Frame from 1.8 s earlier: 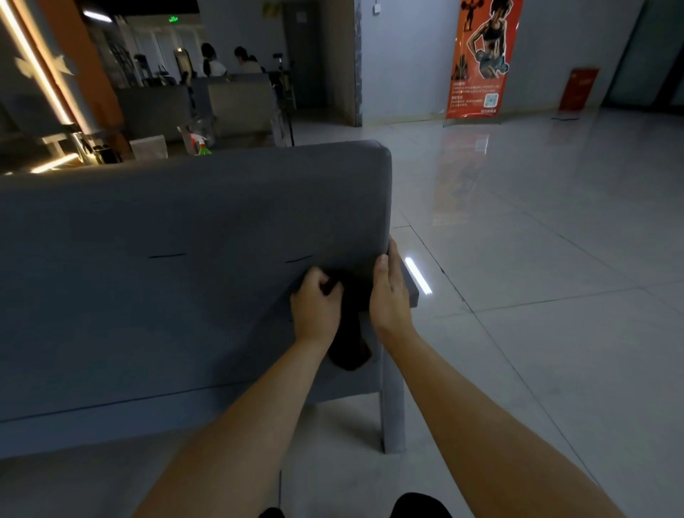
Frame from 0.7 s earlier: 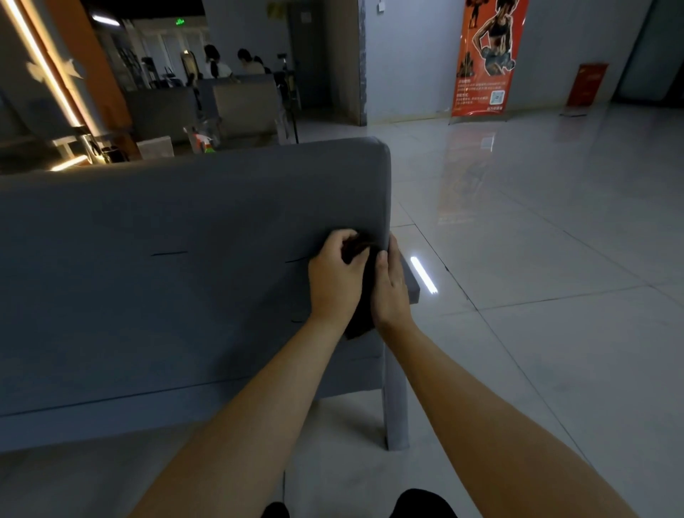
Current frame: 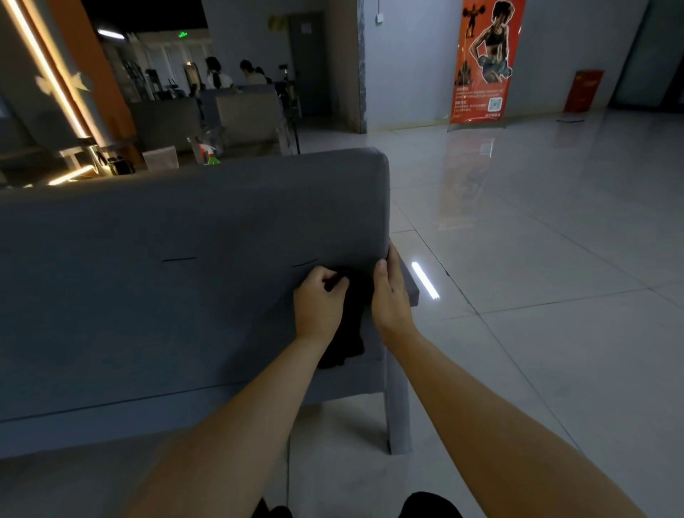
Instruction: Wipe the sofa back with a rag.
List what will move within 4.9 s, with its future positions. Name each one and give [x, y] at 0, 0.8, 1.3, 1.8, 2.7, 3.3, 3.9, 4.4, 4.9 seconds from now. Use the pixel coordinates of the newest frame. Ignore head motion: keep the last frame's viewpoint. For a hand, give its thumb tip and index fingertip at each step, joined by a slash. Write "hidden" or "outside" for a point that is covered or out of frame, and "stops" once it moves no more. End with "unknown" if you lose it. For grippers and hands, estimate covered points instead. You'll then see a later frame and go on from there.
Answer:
black rag: [348, 313] [352, 309] [343, 315] [338, 307] [302, 306] [301, 300] [301, 310] [341, 288] [320, 294]
left hand: [344, 276]/[342, 282] [345, 266]/[342, 276] [330, 281]/[326, 295] [319, 259]/[318, 275] [288, 270]/[286, 284] [286, 261]/[283, 276] [282, 261]/[281, 280] [330, 251]/[329, 267] [310, 254]/[310, 273]
right hand: [381, 259]/[390, 241] [380, 258]/[389, 240] [382, 260]/[392, 240] [357, 262]/[392, 234] [352, 268]/[394, 236] [343, 267]/[396, 237] [340, 269]/[396, 237] [349, 265]/[394, 236] [341, 264]/[396, 240]

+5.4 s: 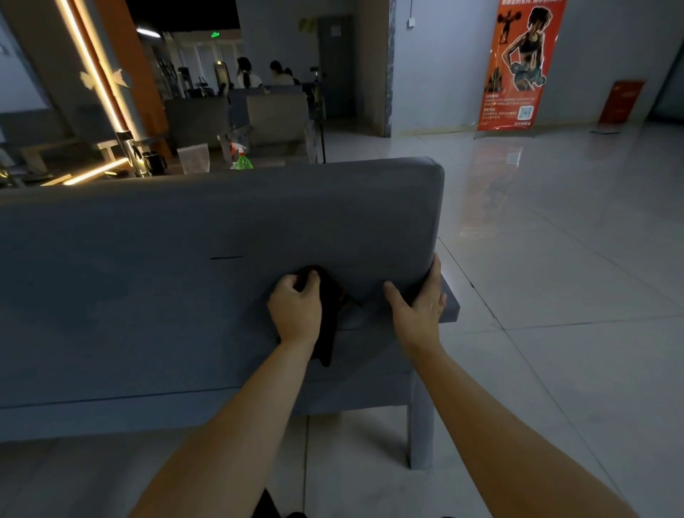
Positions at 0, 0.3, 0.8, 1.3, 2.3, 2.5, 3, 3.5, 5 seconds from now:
black rag: [326, 310] [377, 301] [331, 317] [359, 308] [325, 320] [286, 352] [139, 363] [186, 321] [256, 281]
left hand: [311, 270]/[312, 291] [371, 262]/[368, 278] [314, 276]/[315, 299] [332, 260]/[330, 282] [309, 282]/[315, 297] [264, 289]/[278, 294] [84, 337]/[73, 343] [157, 289]/[161, 284] [251, 251]/[248, 262]
right hand: [390, 281]/[438, 252] [392, 282]/[437, 252] [392, 286]/[436, 259] [385, 281]/[441, 260] [357, 316]/[372, 290] [294, 311]/[293, 290] [155, 304]/[150, 295] [207, 285]/[197, 280] [271, 267]/[262, 249]

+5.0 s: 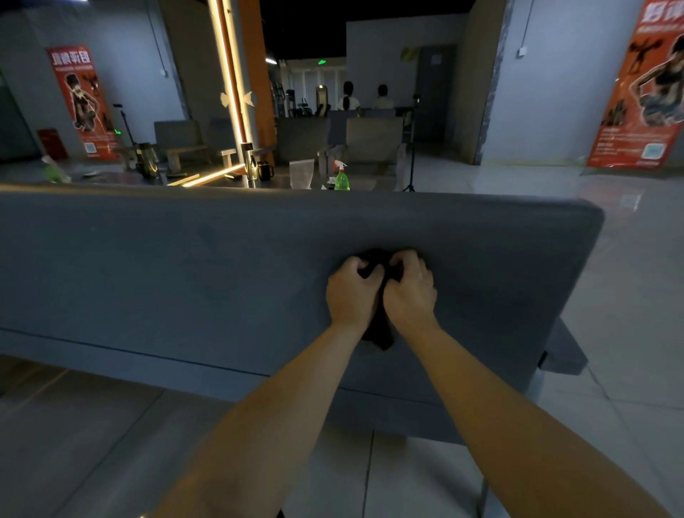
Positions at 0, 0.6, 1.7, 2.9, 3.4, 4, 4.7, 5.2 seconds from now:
black rag: [379, 293] [367, 297] [385, 292] [368, 310] [333, 309] [373, 327] [368, 316] [344, 283]
left hand: [379, 264]/[374, 274] [361, 261]/[356, 277] [379, 257]/[375, 268] [363, 262]/[359, 276] [330, 262]/[328, 274] [372, 314]/[358, 279] [342, 279]/[339, 243] [342, 263]/[334, 199]
right hand: [396, 282]/[390, 265] [398, 289]/[387, 267] [397, 286]/[391, 261] [394, 299]/[393, 264] [379, 297]/[393, 265] [383, 297]/[382, 309] [382, 300]/[384, 286] [352, 277]/[360, 260]

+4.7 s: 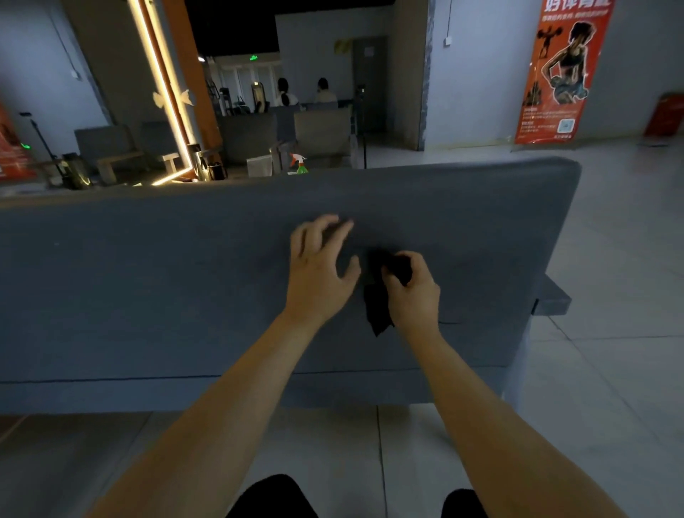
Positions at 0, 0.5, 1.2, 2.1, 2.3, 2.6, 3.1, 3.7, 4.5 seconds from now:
black rag: [382, 288] [351, 262] [343, 259] [341, 258] [394, 262] [339, 263] [335, 260] [335, 257] [342, 261]
left hand: [354, 256]/[346, 220] [346, 243]/[335, 178] [334, 236]/[333, 179] [333, 235]/[332, 179] [338, 245]/[331, 181] [333, 239]/[331, 182] [330, 234]/[331, 182] [327, 229]/[332, 184] [327, 245]/[330, 184]
right hand: [392, 271]/[393, 258] [358, 254]/[364, 237] [352, 254]/[354, 237] [341, 246]/[347, 237] [395, 245]/[401, 240] [345, 245]/[350, 239] [340, 243]/[338, 243] [341, 240]/[340, 241] [359, 242]/[359, 244]

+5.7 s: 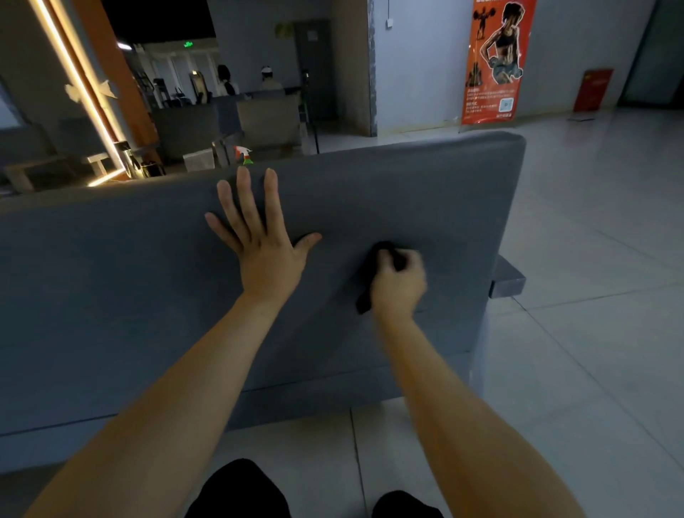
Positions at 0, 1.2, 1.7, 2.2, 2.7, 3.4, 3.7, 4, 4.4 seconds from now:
black rag: [375, 272] [402, 326] [406, 326] [386, 337] [381, 331] [426, 318] [377, 317] [422, 326] [370, 322]
left hand: [318, 232]/[263, 174] [381, 333]/[376, 286] [378, 331]/[375, 284] [369, 333]/[373, 287] [362, 335]/[371, 287] [371, 341]/[370, 287] [364, 333]/[366, 287] [368, 343]/[369, 288] [367, 334]/[366, 287]
right hand: [384, 254]/[386, 255] [411, 316]/[411, 308] [417, 303]/[419, 305] [398, 321]/[398, 321] [395, 315]/[396, 318] [437, 308]/[440, 308] [384, 313]/[384, 315] [427, 319]/[428, 317] [387, 312]/[387, 312]

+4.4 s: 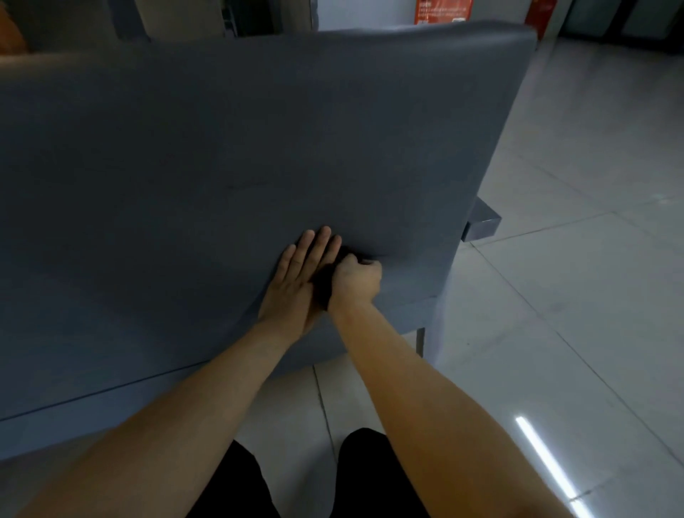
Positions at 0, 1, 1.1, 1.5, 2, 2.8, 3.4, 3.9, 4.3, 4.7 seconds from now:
black rag: [332, 272] [393, 257] [370, 258] [383, 262] [373, 265] [328, 272] [342, 264] [372, 260] [330, 293] [399, 212]
left hand: [330, 286]/[328, 234] [331, 296]/[328, 233] [329, 293]/[328, 235] [321, 297]/[321, 234] [312, 297]/[317, 238] [305, 297]/[312, 238] [306, 295]/[315, 238] [304, 296]/[316, 238] [331, 310]/[326, 245] [381, 225]/[397, 202]
right hand: [352, 261]/[352, 261] [420, 254]/[425, 252] [393, 256]/[394, 259] [400, 255]/[406, 254] [388, 262]/[395, 259] [347, 266]/[349, 267] [367, 262]/[367, 262] [396, 259]/[399, 257] [335, 264]/[336, 268] [425, 207]/[414, 202]

